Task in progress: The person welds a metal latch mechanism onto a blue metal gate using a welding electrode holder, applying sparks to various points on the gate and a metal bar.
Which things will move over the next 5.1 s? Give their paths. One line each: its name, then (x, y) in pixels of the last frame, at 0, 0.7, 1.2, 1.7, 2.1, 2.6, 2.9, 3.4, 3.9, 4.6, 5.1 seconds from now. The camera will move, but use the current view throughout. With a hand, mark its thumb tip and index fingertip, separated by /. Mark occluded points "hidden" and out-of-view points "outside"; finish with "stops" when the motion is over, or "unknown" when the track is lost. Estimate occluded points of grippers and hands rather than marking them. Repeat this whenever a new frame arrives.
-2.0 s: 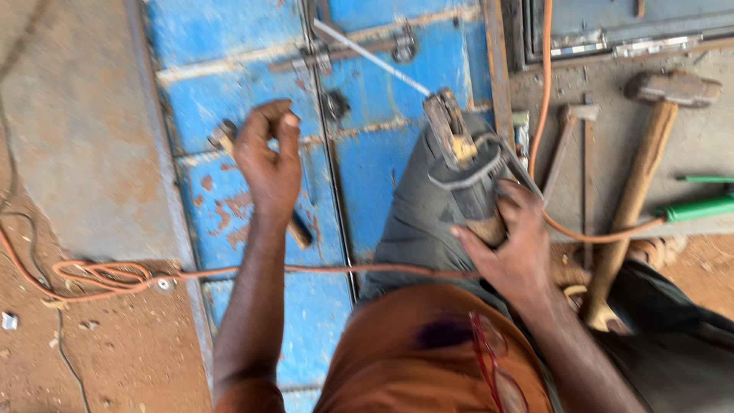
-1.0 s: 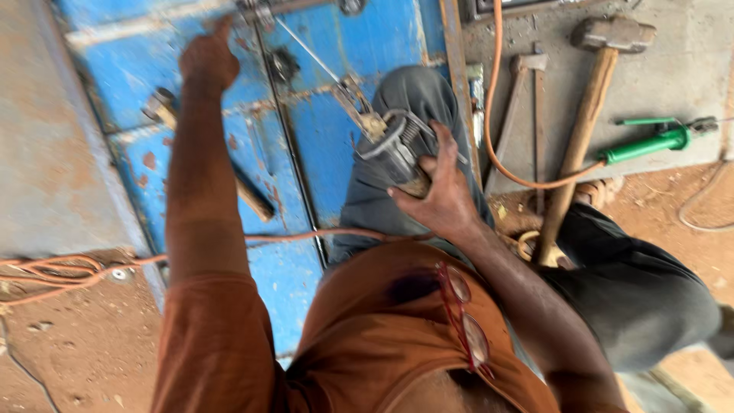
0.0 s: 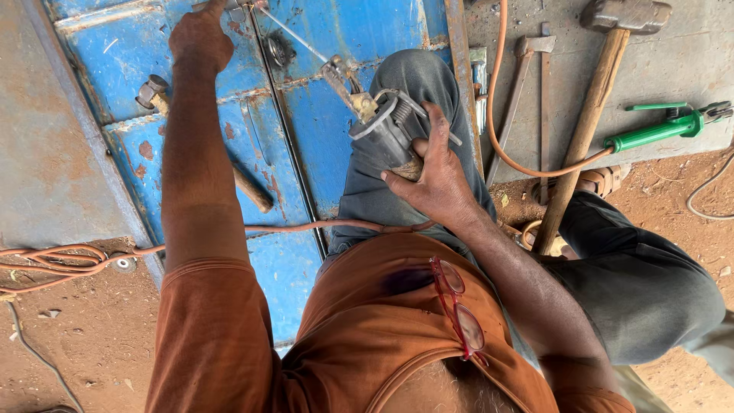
welding electrode holder with rod: (376, 119) (392, 107) (389, 119) (375, 116) (373, 121) (375, 121) (371, 116) (398, 133) (385, 112) (390, 122) (389, 123)
left hand: (218, 43)/(224, 2) (206, 26)/outside (210, 25)/outside (208, 23)/outside (206, 17)/outside (186, 70)/(153, 54) (195, 107)/(155, 112) (193, 111)/(163, 118) (184, 98)/(150, 107) (191, 112)/(157, 119) (183, 115)/(151, 121)
right hand: (388, 173)/(431, 101) (400, 172)/(437, 114) (398, 183)/(455, 108) (385, 182)/(431, 105) (380, 181)/(433, 105) (388, 185)/(432, 113) (381, 177)/(428, 102) (405, 190)/(440, 116) (402, 173)/(433, 90) (400, 181)/(442, 108) (399, 184)/(443, 112)

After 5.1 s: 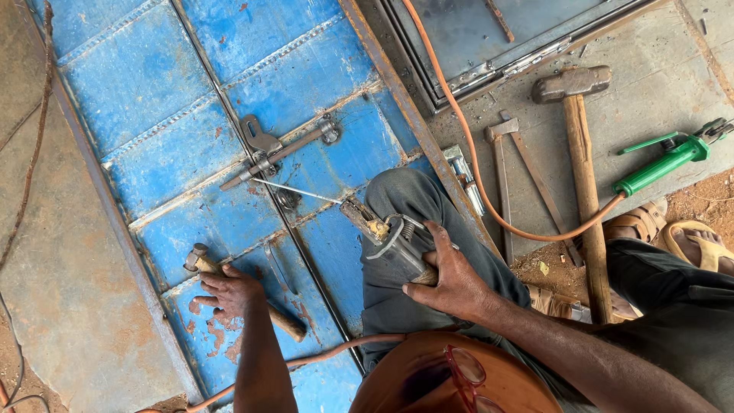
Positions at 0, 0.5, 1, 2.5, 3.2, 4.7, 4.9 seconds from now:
welding electrode holder with rod: (388, 239) (378, 241) (378, 242) (397, 247) (396, 248) (382, 273) (380, 268)
right hand: (409, 288)/(429, 220) (403, 288)/(420, 219) (403, 288)/(421, 222) (415, 296)/(440, 229) (411, 295)/(435, 228) (410, 312)/(421, 239) (407, 307)/(416, 236)

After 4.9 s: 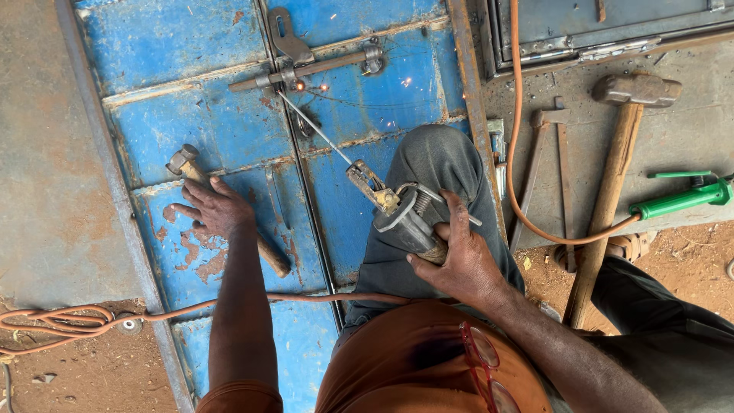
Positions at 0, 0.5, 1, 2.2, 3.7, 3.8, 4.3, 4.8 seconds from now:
welding electrode holder with rod: (397, 212) (401, 198) (399, 200) (370, 233) (430, 195) stops
right hand: (415, 259)/(447, 188) (414, 251)/(446, 184) (413, 250)/(445, 183) (403, 264)/(420, 205) (429, 247)/(475, 190) (430, 247)/(475, 189) stops

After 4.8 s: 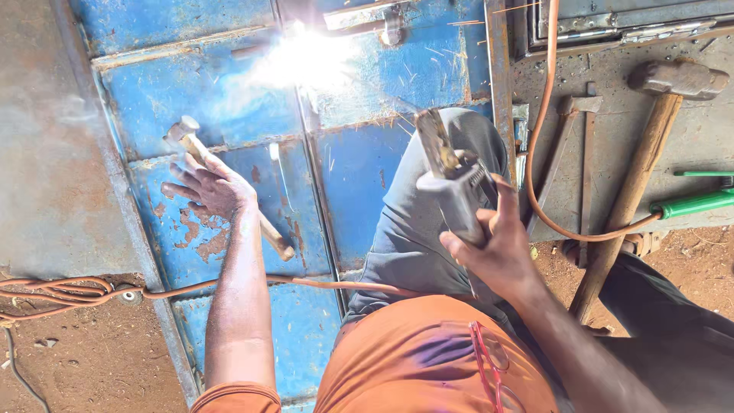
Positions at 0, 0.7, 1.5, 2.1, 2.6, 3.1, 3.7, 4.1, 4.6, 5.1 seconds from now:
welding electrode holder with rod: (448, 176) (449, 174) (448, 174) (445, 202) (331, 264) (314, 261) (281, 245) (283, 234) (283, 233) (277, 257)
left hand: (208, 153)/(183, 155) (209, 155)/(186, 157) (211, 155)/(188, 154) (213, 175)/(187, 164) (228, 308)/(204, 310) (261, 300)/(242, 294) (260, 290)/(246, 282) (261, 288)/(246, 280) (266, 289)/(252, 283) (268, 292)/(248, 284)
right hand: (450, 235)/(499, 174) (448, 232)/(499, 173) (446, 233)/(498, 171) (460, 258)/(508, 180) (388, 345)/(401, 230) (357, 348)/(364, 239) (322, 315)/(310, 234) (323, 305)/(313, 217) (324, 303)/(311, 215) (316, 321)/(305, 247)

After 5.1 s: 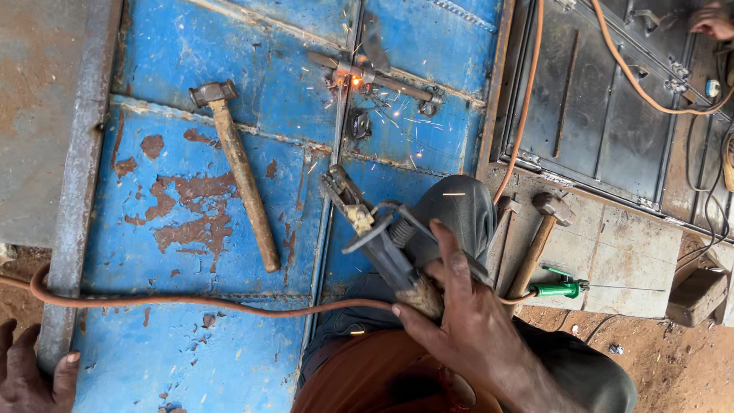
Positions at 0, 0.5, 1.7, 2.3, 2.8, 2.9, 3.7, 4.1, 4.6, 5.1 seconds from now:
welding electrode holder with rod: (370, 232) (375, 218) (373, 227) (377, 214) (375, 213) (374, 212) (377, 218) (364, 230) (350, 211) (350, 209)
right hand: (399, 300)/(443, 218) (399, 293)/(444, 210) (398, 301)/(443, 218) (398, 287)/(440, 204) (398, 285)/(440, 204) (399, 286)/(441, 206) (400, 291)/(445, 213) (396, 305)/(444, 223) (378, 284)/(419, 201) (380, 281)/(419, 198)

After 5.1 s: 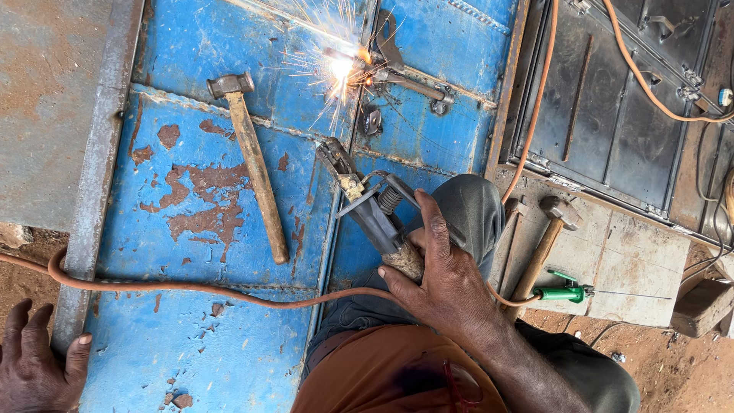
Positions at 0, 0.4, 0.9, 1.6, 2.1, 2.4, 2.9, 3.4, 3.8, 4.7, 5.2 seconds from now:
welding electrode holder with rod: (360, 200) (360, 199) (358, 208) (363, 199) (362, 199) (358, 211) (361, 203) (360, 203) (385, 222) (403, 212) (398, 210)
left hand: (86, 331)/(40, 310) (85, 332)/(39, 314) (87, 333)/(41, 319) (85, 332)/(38, 320) (84, 333)/(36, 321) (81, 334)/(33, 322) (78, 334)/(30, 325) (74, 340)/(26, 330) (70, 354)/(21, 343) (118, 86)/(40, 59) (219, 111)/(153, 58)
right hand: (387, 272)/(429, 191) (384, 272)/(427, 190) (384, 282)/(427, 199) (385, 271)/(428, 191) (386, 272)/(429, 193) (385, 285)/(424, 202) (385, 277)/(427, 197) (383, 276)/(426, 197) (406, 300)/(452, 219) (412, 257)/(435, 217) (402, 252)/(429, 214)

